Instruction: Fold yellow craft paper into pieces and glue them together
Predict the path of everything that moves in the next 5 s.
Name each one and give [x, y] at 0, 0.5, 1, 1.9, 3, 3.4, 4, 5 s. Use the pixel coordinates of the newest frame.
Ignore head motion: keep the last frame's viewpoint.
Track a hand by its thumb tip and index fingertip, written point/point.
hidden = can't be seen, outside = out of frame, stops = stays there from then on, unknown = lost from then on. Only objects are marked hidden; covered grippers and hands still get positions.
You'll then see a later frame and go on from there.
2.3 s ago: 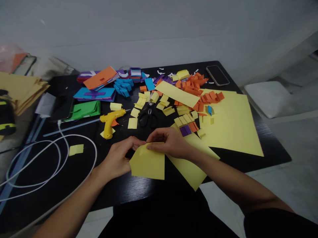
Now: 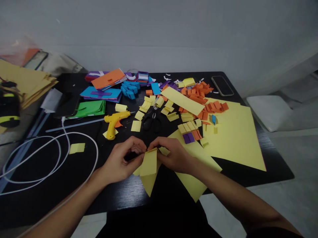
folded yellow craft paper: [149, 168] [152, 164] [152, 164] [145, 162] [143, 161] [144, 160] [147, 150] [147, 149]
left hand: [144, 153]/[145, 151] [146, 152]/[146, 151] [149, 155]/[146, 153] [148, 150]/[145, 151] [146, 145]/[143, 151] [144, 146]/[144, 144] [144, 162]/[152, 143] [144, 155]/[152, 139]
right hand: [153, 152]/[149, 152] [154, 151]/[150, 151] [154, 152]/[149, 152] [153, 148]/[150, 145] [146, 154]/[150, 145] [149, 149]/[151, 145] [153, 139]/[152, 134] [154, 139]/[151, 134]

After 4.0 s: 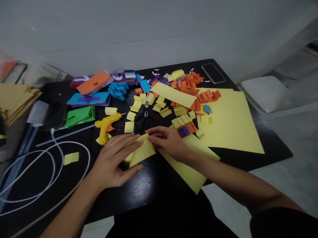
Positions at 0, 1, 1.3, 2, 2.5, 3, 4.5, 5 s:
folded yellow craft paper: [141, 150] [141, 149] [141, 149] [138, 156] [137, 160] [138, 162] [142, 162] [142, 162]
left hand: [140, 162]/[145, 143] [139, 155]/[144, 138] [139, 155]/[145, 138] [136, 144]/[136, 145] [138, 146]/[136, 148] [139, 146]/[139, 148] [138, 145]/[137, 143] [138, 146]/[137, 144]
right hand: [146, 138]/[145, 133] [146, 138]/[144, 134] [145, 140]/[142, 133] [144, 147]/[140, 137] [144, 149]/[140, 142] [144, 150]/[138, 143] [145, 145]/[141, 145] [144, 145]/[140, 145]

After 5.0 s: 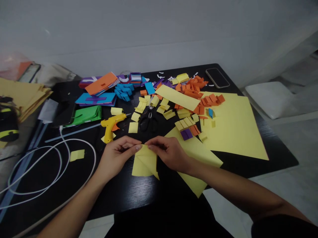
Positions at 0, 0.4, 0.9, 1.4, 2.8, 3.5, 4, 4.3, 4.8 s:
left hand: [142, 146]/[141, 145] [142, 146]/[142, 142] [143, 146]/[142, 148] [142, 143]/[143, 146] [146, 149]/[143, 151] stops

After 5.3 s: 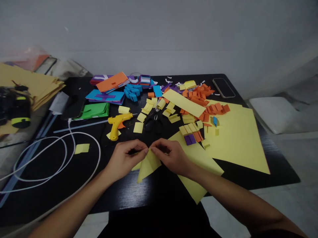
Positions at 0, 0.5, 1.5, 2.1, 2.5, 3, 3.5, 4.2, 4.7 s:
folded yellow craft paper: [148, 163] [147, 162] [154, 170] [156, 172] [157, 156] [156, 154] [156, 157] [153, 138] [151, 143]
left hand: [147, 149]/[147, 152] [147, 148]/[147, 151] [149, 157]/[147, 161] [147, 163]/[147, 166] [147, 150]/[145, 156] [142, 150]/[148, 138] [140, 152]/[145, 156] [139, 145]/[148, 138] [139, 143]/[146, 149]
right hand: [152, 148]/[150, 150] [152, 147]/[149, 147] [150, 152]/[150, 153] [150, 154]/[149, 154] [158, 135]/[151, 139] [155, 144]/[155, 137] [154, 144]/[154, 141] [156, 144]/[155, 130] [159, 141]/[157, 141]

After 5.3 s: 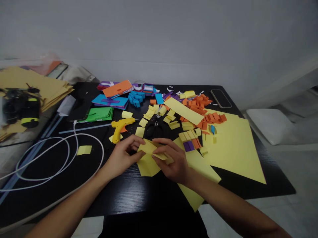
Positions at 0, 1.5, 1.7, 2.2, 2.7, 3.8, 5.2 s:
folded yellow craft paper: [150, 158] [150, 173] [150, 172] [149, 173] [146, 172] [145, 176] [142, 176]
left hand: [144, 151]/[144, 145] [147, 155]/[149, 156] [147, 155]/[150, 156] [148, 155]/[149, 156] [149, 155]/[147, 156] [150, 160]/[148, 160] [149, 164]/[148, 160]
right hand: [155, 157]/[154, 155] [152, 151]/[149, 148] [152, 151]/[149, 148] [152, 152]/[148, 148] [153, 157]/[148, 149] [152, 166]/[150, 160] [151, 167]/[150, 160]

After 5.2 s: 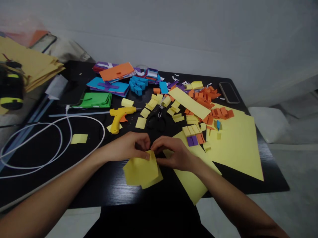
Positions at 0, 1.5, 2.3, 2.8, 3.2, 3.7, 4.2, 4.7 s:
folded yellow craft paper: [143, 169] [150, 166] [146, 167] [144, 167] [142, 170] [144, 165] [143, 167] [140, 171]
left hand: [151, 157]/[149, 153] [151, 151]/[148, 150] [149, 157]/[149, 151] [149, 157]/[144, 162] [150, 162]/[146, 163] [143, 152]/[143, 158] [143, 152]/[141, 159] [145, 158]/[141, 163]

